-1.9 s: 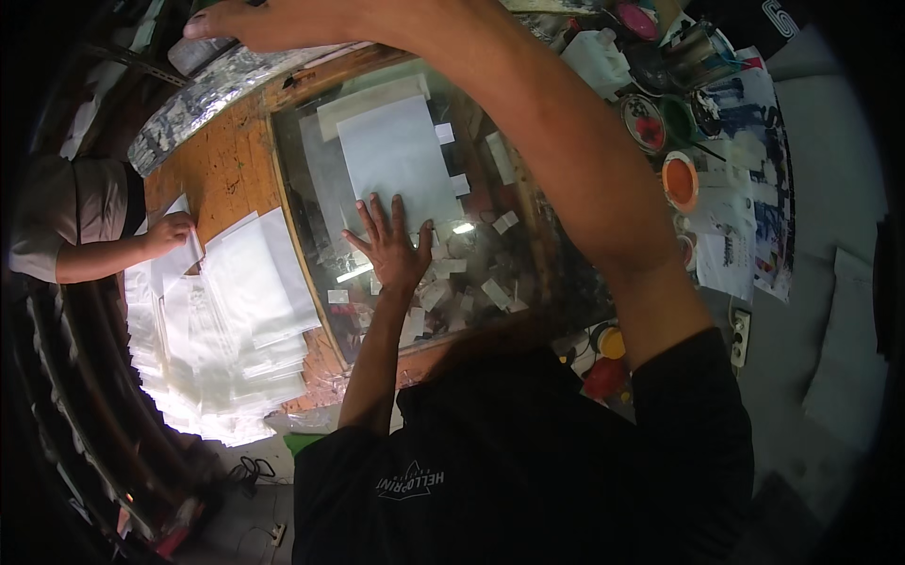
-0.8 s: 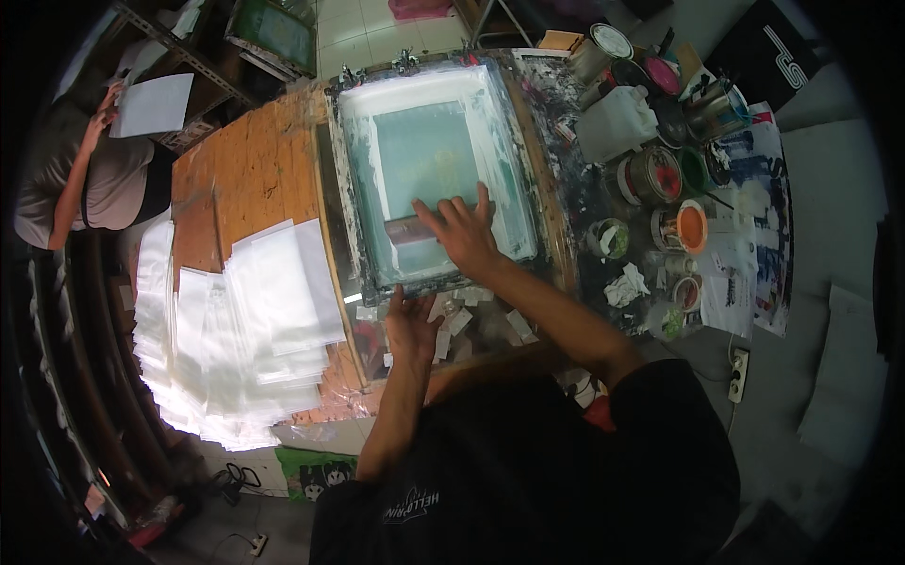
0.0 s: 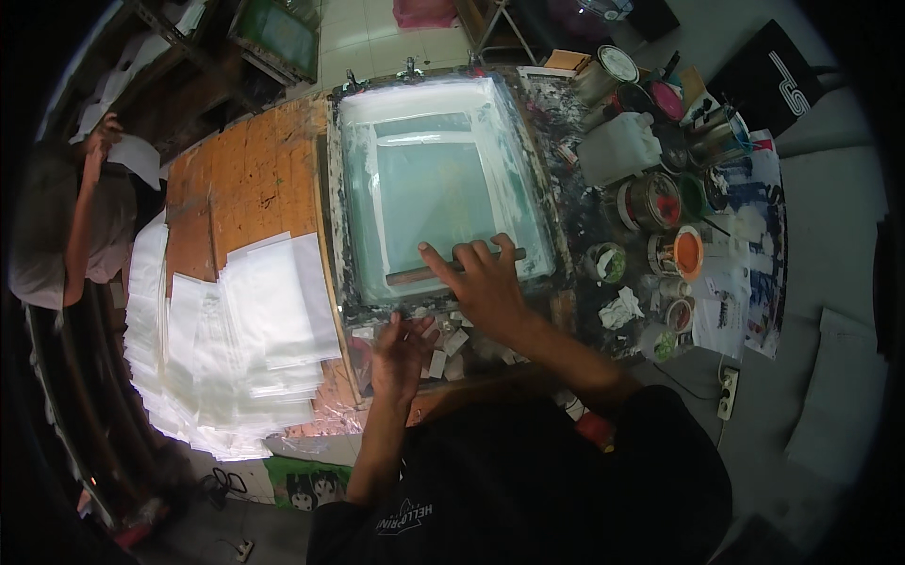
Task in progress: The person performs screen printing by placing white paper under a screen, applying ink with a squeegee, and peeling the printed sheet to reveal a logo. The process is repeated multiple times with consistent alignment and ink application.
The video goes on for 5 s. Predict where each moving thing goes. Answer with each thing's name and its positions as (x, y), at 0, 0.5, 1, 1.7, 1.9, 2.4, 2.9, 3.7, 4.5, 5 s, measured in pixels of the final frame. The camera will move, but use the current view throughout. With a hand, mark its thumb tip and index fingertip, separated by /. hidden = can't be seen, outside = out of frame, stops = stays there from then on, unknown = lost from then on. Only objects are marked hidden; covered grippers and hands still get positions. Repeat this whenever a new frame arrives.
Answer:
screen printing frame: (438, 194) (433, 125) (349, 75) (427, 90) (466, 74) (456, 110) (432, 192) (434, 197) (463, 165) (407, 91)
squeegee: (455, 267) (380, 70) (363, 55) (338, 36) (383, 18) (372, 53) (440, 195) (444, 246) (411, 136) (365, 40)
white sheet: hidden (441, 216) (250, 245) (125, 131) stops
white sheet: hidden hidden (284, 320) (430, 205) (439, 198) (440, 214) hidden hidden (464, 241) (385, 201)
left hand: (394, 319)/(405, 319) (370, 169)/(365, 165) (221, 252)/(213, 252) (485, 228)/(473, 201) (459, 243)/(441, 215) (458, 271)/(439, 246) (400, 313)/(405, 308) (402, 316)/(412, 308) (357, 195)/(358, 184) (316, 198)/(315, 197)
right hand: (452, 278)/(426, 249) (378, 60)/(416, 56) (361, 15)/outside (382, 27)/(419, 23) (445, 15)/(444, 26) (414, 43)/(441, 60) (453, 205)/(439, 187) (450, 261)/(432, 244) (402, 147)/(437, 115) (376, 33)/(437, 52)

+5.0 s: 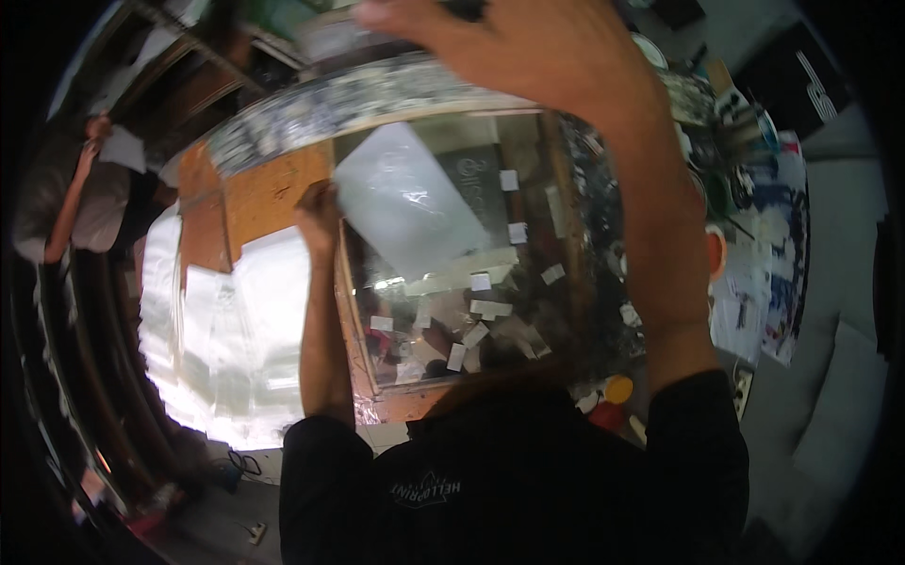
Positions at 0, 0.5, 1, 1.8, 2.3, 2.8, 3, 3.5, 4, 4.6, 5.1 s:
screen printing frame: (431, 85) (400, 73) (410, 109) (476, 109) (471, 192) (457, 186) (452, 186) (456, 187) (499, 158) (380, 40) (395, 68)
squeegee: (382, 28) (426, 3) (406, 20) (368, 60) (474, 261) (463, 244) (449, 190) (469, 229) (457, 122) outside outside
white sheet: (406, 198) (136, 129) (136, 129) (136, 129) (136, 129) (136, 129) (136, 129) (136, 129) (136, 129) (136, 129) hidden
white sheet: hidden (297, 309) (403, 217) (467, 210) hidden hidden hidden hidden (496, 235) (349, 209) (113, 182)
white sheet: hidden hidden hidden hidden hidden hidden hidden hidden hidden (331, 299) (416, 229)
left hand: (332, 188)/(331, 188) (339, 324)/(306, 309) (440, 246)/(420, 217) (482, 264)/(464, 236) (412, 314)/(423, 298) (415, 301)/(430, 302) (416, 304)/(422, 299) (417, 306)/(431, 302) (388, 197)/(386, 186) (289, 203)/(288, 201) (439, 270)/(421, 240)
right hand: (395, 22)/(463, 41) outside (385, 21)/(476, 46) (411, 29)/(456, 48) (459, 265)/(457, 234) (468, 245)/(444, 222) (459, 192)/(433, 168) (474, 236)/(449, 209) (427, 145)/(458, 76) outside (420, 3)/outside

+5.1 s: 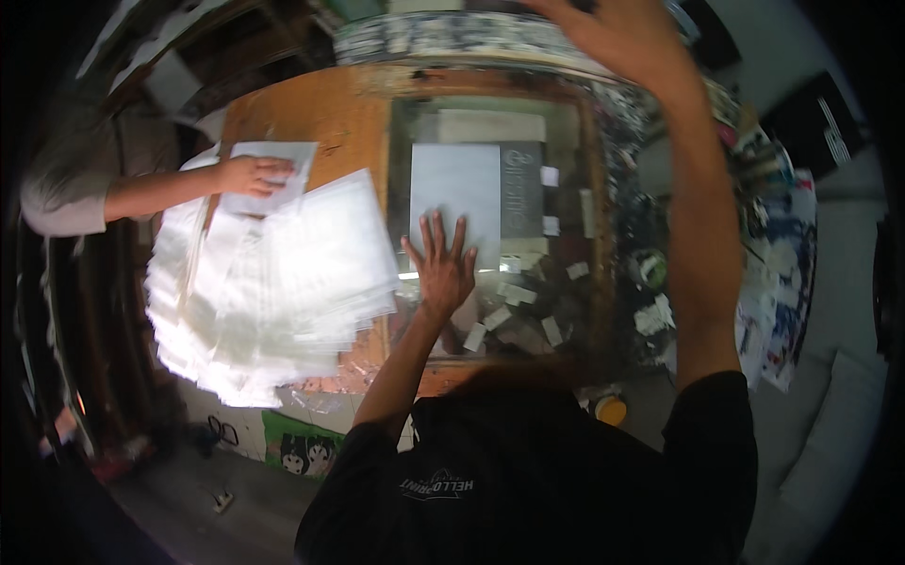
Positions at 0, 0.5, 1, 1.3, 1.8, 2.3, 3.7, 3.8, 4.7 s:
screen printing frame: (495, 40) (567, 69) (555, 137) (501, 169) (498, 174) (499, 174) (524, 59) (517, 63) (567, 79)
squeegee: outside outside (520, 99) (506, 177) (497, 141) (503, 256) (518, 18) (525, 19) (502, 12)
white sheet: (455, 208) (502, 189) (188, 59) stops
white sheet: hidden hidden hidden hidden hidden hidden (345, 239) (367, 232) (512, 190)
left hand: (471, 250)/(459, 218) (505, 245)/(491, 216) (507, 254)/(482, 222) (446, 277)/(458, 278) (449, 286)/(460, 280) (452, 287)/(462, 283) (308, 261)/(288, 248) (397, 273)/(383, 247) (507, 254)/(499, 226)
right hand: outside outside/(567, 34) (505, 108)/(530, 65) (517, 190)/(504, 168) (505, 147)/(490, 139) (508, 273)/(494, 248) (511, 16)/(537, 5) (516, 16)/(555, 19) (544, 6)/(557, 32)

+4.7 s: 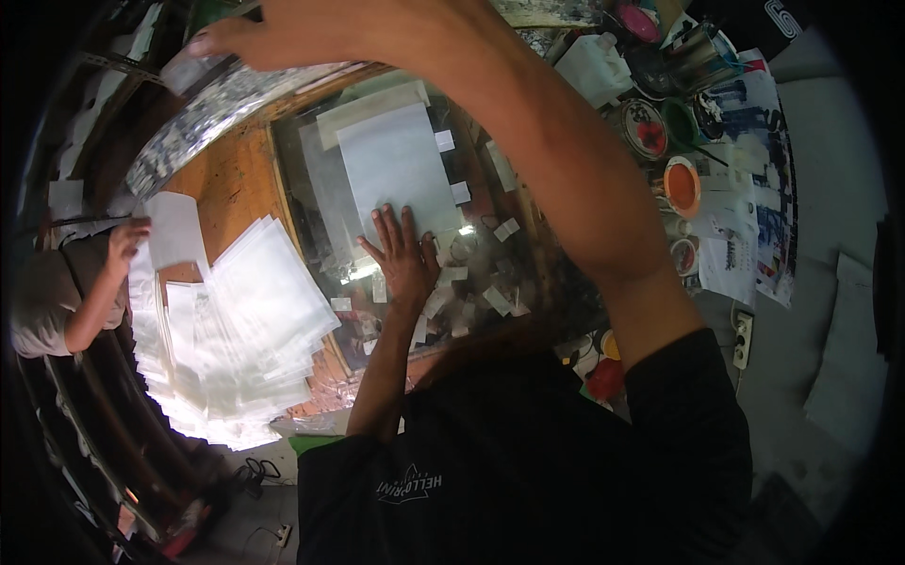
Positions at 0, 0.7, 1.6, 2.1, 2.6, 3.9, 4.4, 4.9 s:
screen printing frame: (325, 64) (389, 159) (386, 157) (368, 124) (316, 34) (325, 46) (369, 136) (391, 156)
squeegee: (212, 56) (416, 225) (390, 157) (346, 154) (234, 9) (215, 26) (320, 136) (396, 71)
white sheet: (397, 174) hidden hidden hidden (412, 175) (83, 243) stops
white sheet: hidden hidden hidden hidden (218, 233) (397, 171) (401, 203) hidden
left hand: (426, 235)/(407, 210) (370, 277)/(389, 276) (370, 282)/(392, 281) (313, 252)/(314, 233) (343, 149)/(341, 146) (421, 229)/(397, 204) (396, 249)/(366, 220) (376, 278)/(392, 274)
right hand: (249, 16)/(292, 22) (418, 231)/(390, 205) (399, 165)/(368, 142) (325, 188)/(322, 119) outside outside/(305, 5) (304, 148)/(317, 87) (401, 79)/(387, 75)

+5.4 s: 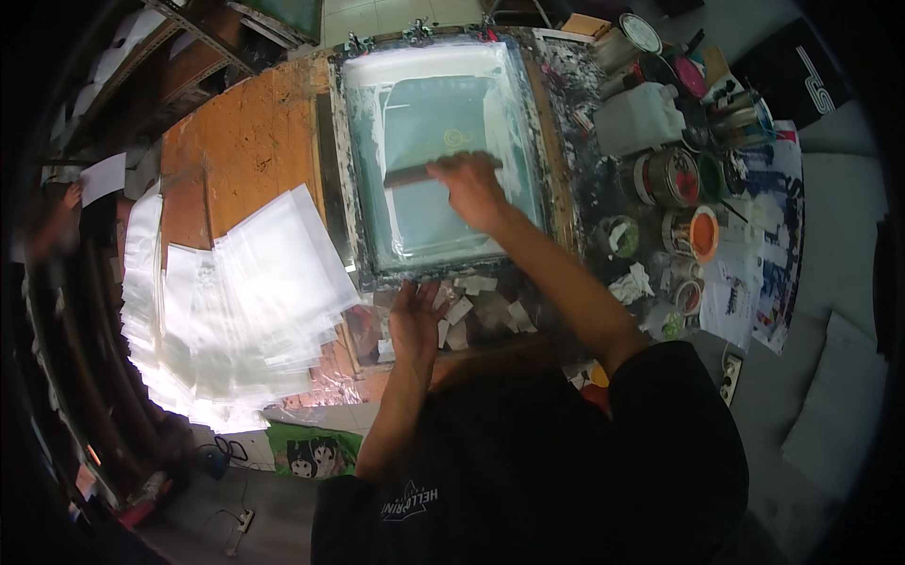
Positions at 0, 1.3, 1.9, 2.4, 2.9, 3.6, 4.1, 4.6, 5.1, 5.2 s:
screen printing frame: (443, 158) (456, 51) (421, 25) (469, 38) (454, 44) (443, 159) (440, 155) (440, 158) (488, 119) (477, 91)
squeegee: (443, 169) outside outside outside outside (459, 235) (435, 155) (453, 203) (450, 99) (428, 34)
white sheet: hidden (484, 136) (94, 131) stops
white sheet: hidden (302, 209) (296, 265) (483, 157) (472, 182) hidden hidden hidden (486, 212) (486, 212)
left hand: (401, 284)/(417, 280) (410, 132)/(406, 127) (368, 271)/(346, 247) (467, 215)/(450, 184) (465, 237)/(446, 210) (398, 273)/(413, 276) (399, 273)/(415, 276) (400, 277)/(421, 283) (355, 178)/(361, 152) (361, 128)/(356, 120)
right hand: (455, 183)/(432, 169) outside/(476, 13) outside outside outside (463, 241)/(435, 207) (440, 161)/(416, 129) (459, 206)/(429, 176) (419, 113)/(451, 47) (404, 43)/(447, 7)

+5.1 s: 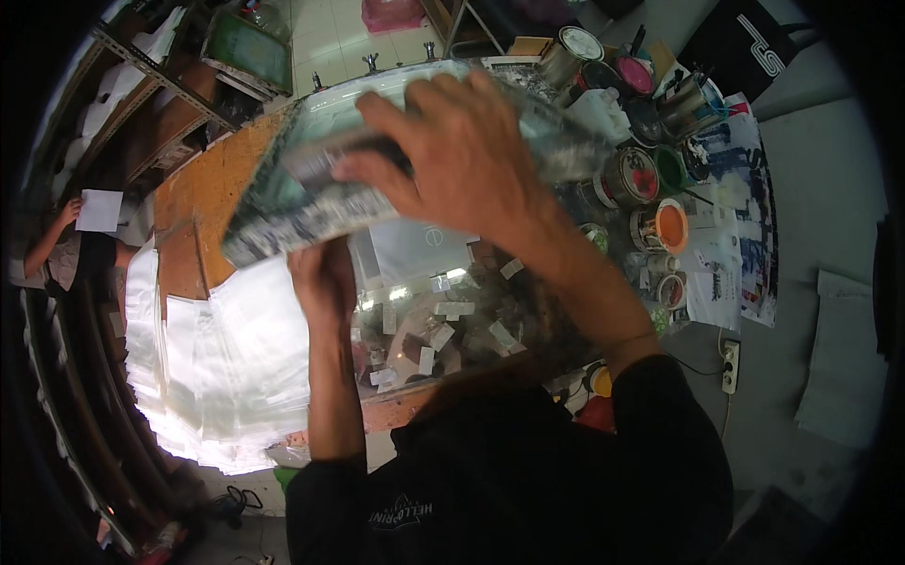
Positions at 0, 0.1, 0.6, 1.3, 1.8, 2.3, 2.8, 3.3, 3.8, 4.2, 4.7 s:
screen printing frame: (410, 162) (395, 140) (322, 74) (336, 102) (387, 87) (377, 103) (408, 199) (401, 201) (403, 200) (405, 204) (365, 140)
squeegee: (375, 153) (347, 101) (285, 41) (300, 67) (299, 45) (289, 71) (427, 234) (386, 137) (426, 277) (419, 273) (302, 98)
white sheet: (421, 243) (421, 243) (343, 214) (188, 271) (188, 271) (188, 271) (188, 271) (188, 271) (188, 271) hidden hidden
white sheet: hidden hidden (268, 323) (368, 224) (405, 209) (409, 217) hidden hidden hidden hidden (406, 228)
left hand: (319, 230)/(322, 206) (325, 182)/(320, 175) (283, 215)/(285, 213) (428, 247)/(416, 218) (429, 262)/(405, 236) (427, 271)/(411, 239) (369, 331)/(381, 307) (381, 324)/(394, 317) (381, 320)/(391, 310) (365, 326)/(376, 317) (334, 193)/(324, 180)
right hand: (351, 170)/(369, 106) (326, 114)/(361, 71) (299, 24)/(344, 18) (308, 53)/(363, 34) (352, 12)/(380, 47) (318, 65)/(359, 50) (425, 244)/(417, 222) (391, 139)/(376, 133) (438, 290)/(413, 275) (417, 287)/(405, 266) (297, 98)/(352, 81)

